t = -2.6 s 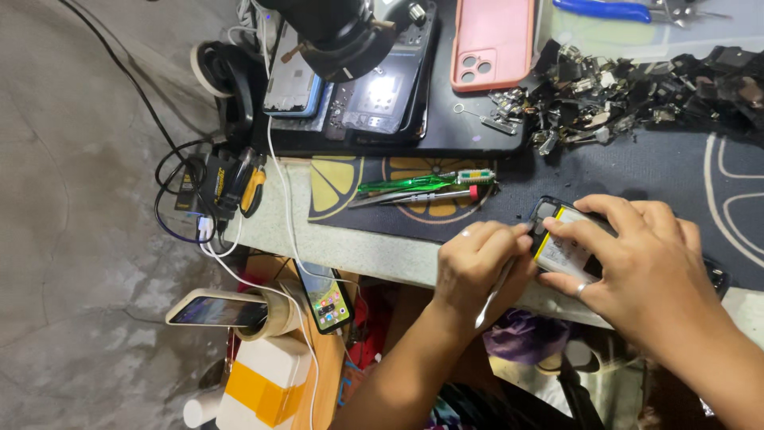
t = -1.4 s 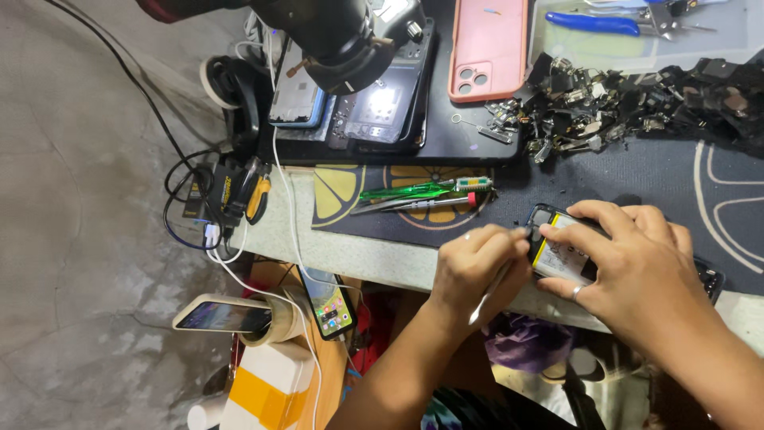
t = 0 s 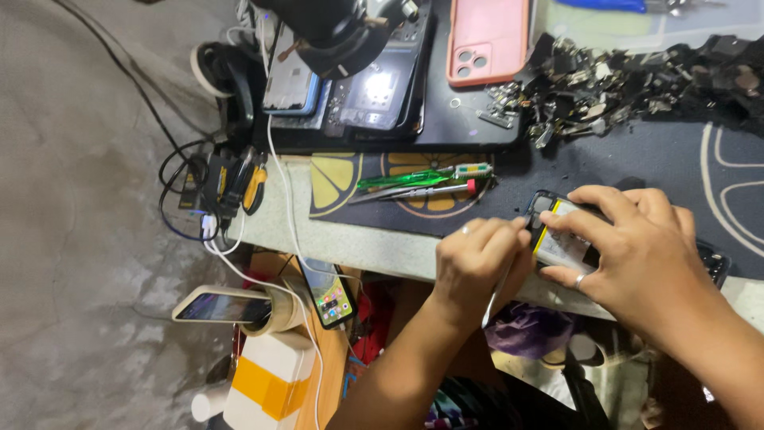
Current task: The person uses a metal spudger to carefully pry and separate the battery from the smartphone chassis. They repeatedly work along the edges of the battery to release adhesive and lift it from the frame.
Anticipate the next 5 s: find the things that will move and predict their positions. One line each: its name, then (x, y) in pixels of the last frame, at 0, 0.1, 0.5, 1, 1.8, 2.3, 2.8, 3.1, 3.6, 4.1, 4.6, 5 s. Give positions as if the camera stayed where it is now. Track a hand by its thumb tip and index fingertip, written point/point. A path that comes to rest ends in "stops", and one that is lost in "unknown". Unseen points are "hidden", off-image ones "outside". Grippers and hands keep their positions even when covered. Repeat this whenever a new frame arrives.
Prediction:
metal spudger: (503, 278) (504, 273) (510, 276) (513, 267) (500, 298) (506, 293) (502, 296) (513, 269) (510, 272) (505, 270) (500, 271) (496, 272)
left hand: (523, 237)/(516, 246) (524, 236)/(520, 237) (528, 233)/(518, 240) (532, 226)/(525, 228) (526, 257)/(514, 260) (528, 254)/(519, 255) (529, 255)/(520, 258) (533, 238)/(527, 230) (531, 243)/(525, 240) (528, 239)/(524, 231) (527, 240)/(523, 238) (526, 242)/(514, 248)

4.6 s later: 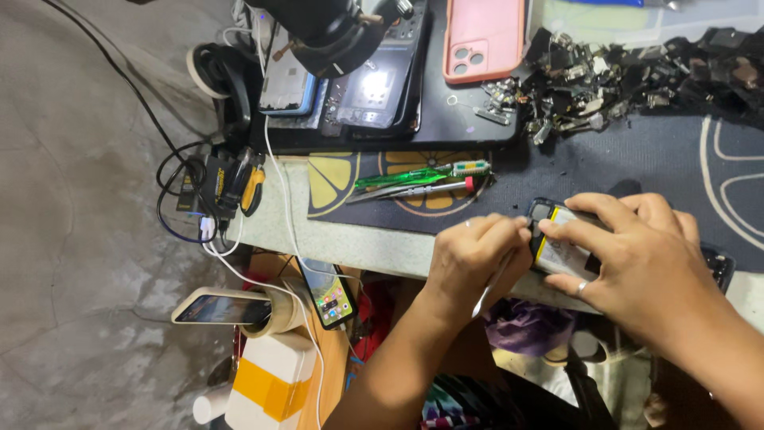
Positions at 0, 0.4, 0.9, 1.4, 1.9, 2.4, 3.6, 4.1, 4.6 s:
metal spudger: (498, 271) (494, 272) (499, 281) (507, 278) (483, 294) (495, 309) (496, 297) (507, 298) (518, 293)
opened smartphone with exposed battery: (627, 250) (625, 248) (625, 251) (629, 252) (627, 261) stops
left hand: (525, 240)/(520, 238) (524, 242)/(512, 248) (525, 245)/(513, 252) (530, 253)/(524, 247) (520, 263)/(510, 262) (525, 270)/(523, 267) (524, 258)/(522, 257) (528, 260)/(528, 257) (535, 251)/(526, 256)
right hand: (556, 283)/(554, 227) (555, 283)/(552, 230) (553, 284)/(553, 230) (556, 281)/(554, 229) (550, 251)/(556, 225) (535, 232)/(539, 226) (609, 218)/(617, 228) (580, 310)/(588, 239) (569, 301)/(568, 248)

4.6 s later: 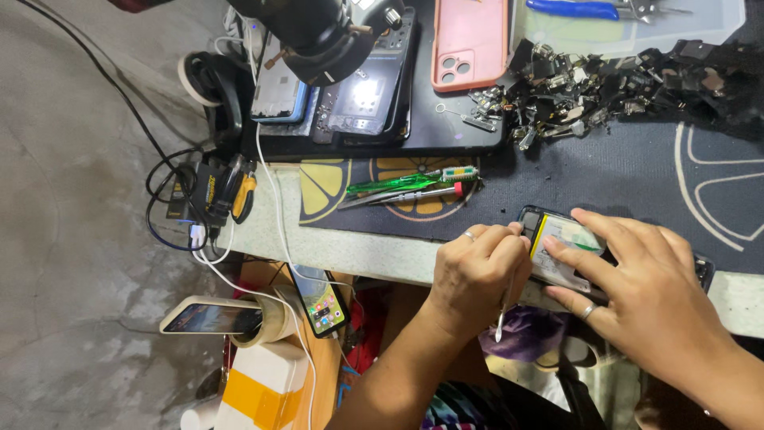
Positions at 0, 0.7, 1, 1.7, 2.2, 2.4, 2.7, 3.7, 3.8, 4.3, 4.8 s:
metal spudger: (509, 290) (508, 283) (482, 268) (491, 267) (501, 261) (490, 267) (488, 276) (492, 276) (497, 278) (498, 287) (501, 269)
left hand: (523, 249)/(515, 254) (523, 242)/(517, 243) (512, 249)/(509, 240) (520, 236)/(516, 234) (525, 232)/(516, 238) (515, 243)/(508, 244) (515, 246)/(512, 242) (520, 241)/(516, 237) (522, 237)/(518, 237) (525, 238)/(518, 240) (523, 231)/(517, 240)

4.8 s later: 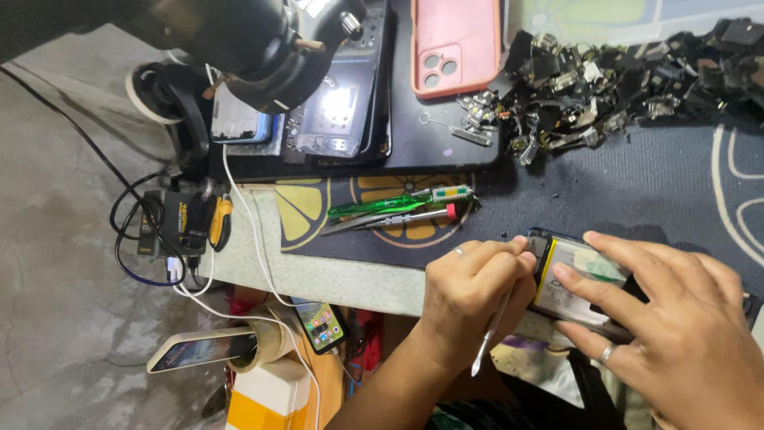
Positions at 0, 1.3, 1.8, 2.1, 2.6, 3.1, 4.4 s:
metal spudger: (500, 311) (496, 313) (409, 254) (423, 262) (479, 286) (478, 288) (426, 249)
opened smartphone with exposed battery: (637, 294) (630, 293) (618, 294) (637, 289) (639, 285) (634, 286) (633, 303)
left hand: (525, 263)/(518, 276) (520, 272)/(513, 272) (448, 233)/(445, 224) (465, 238)/(458, 226) (520, 261)/(514, 256) (514, 258)/(511, 251) (457, 228)/(461, 199)
right hand: (573, 332)/(568, 273) (570, 331)/(564, 277) (559, 304)/(568, 257) (518, 257)/(531, 225) (547, 240)/(534, 226) (542, 245)/(532, 232) (557, 275)/(545, 273)

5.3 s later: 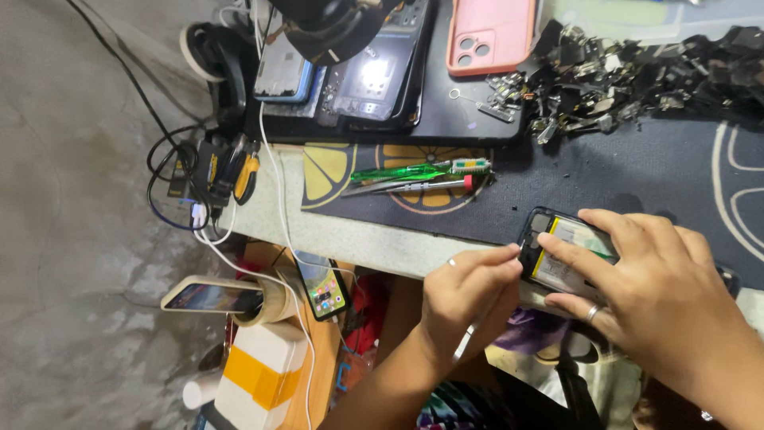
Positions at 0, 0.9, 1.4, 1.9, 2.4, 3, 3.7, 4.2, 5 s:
metal spudger: (485, 307) (506, 286) (506, 289) (496, 291) (489, 303) (494, 301) (501, 273) (495, 282) (498, 280)
opened smartphone with exposed battery: (625, 270) (636, 293) (639, 293) (634, 291) (634, 290) (637, 288) (638, 285) (638, 284) (636, 277)
left hand: (513, 277)/(513, 263) (535, 250)/(532, 240) (537, 258)/(536, 242) (530, 259)/(526, 251) (521, 269)/(519, 262) (519, 263)/(524, 255) (532, 247)/(530, 246) (532, 251)/(524, 252) (531, 252)/(524, 252)

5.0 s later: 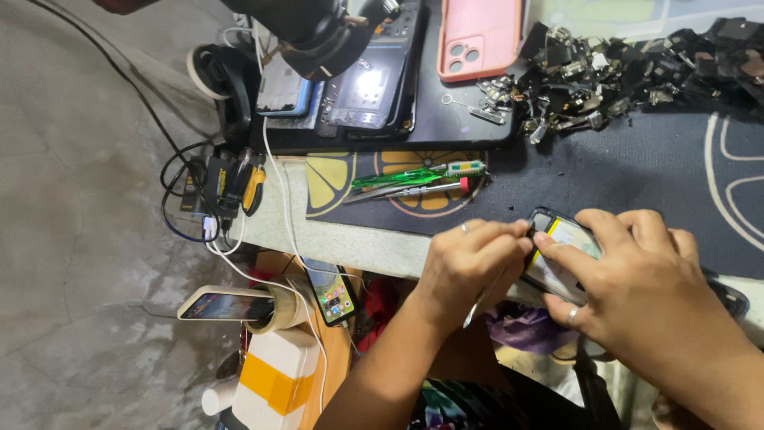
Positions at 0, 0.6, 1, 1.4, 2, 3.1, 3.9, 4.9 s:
left hand: (524, 252)/(516, 252) (529, 246)/(524, 245) (529, 247)/(521, 248) (532, 245)/(519, 252) (534, 239)/(525, 242) (522, 252)/(524, 243) (526, 251)/(524, 243) (532, 245)/(524, 246)

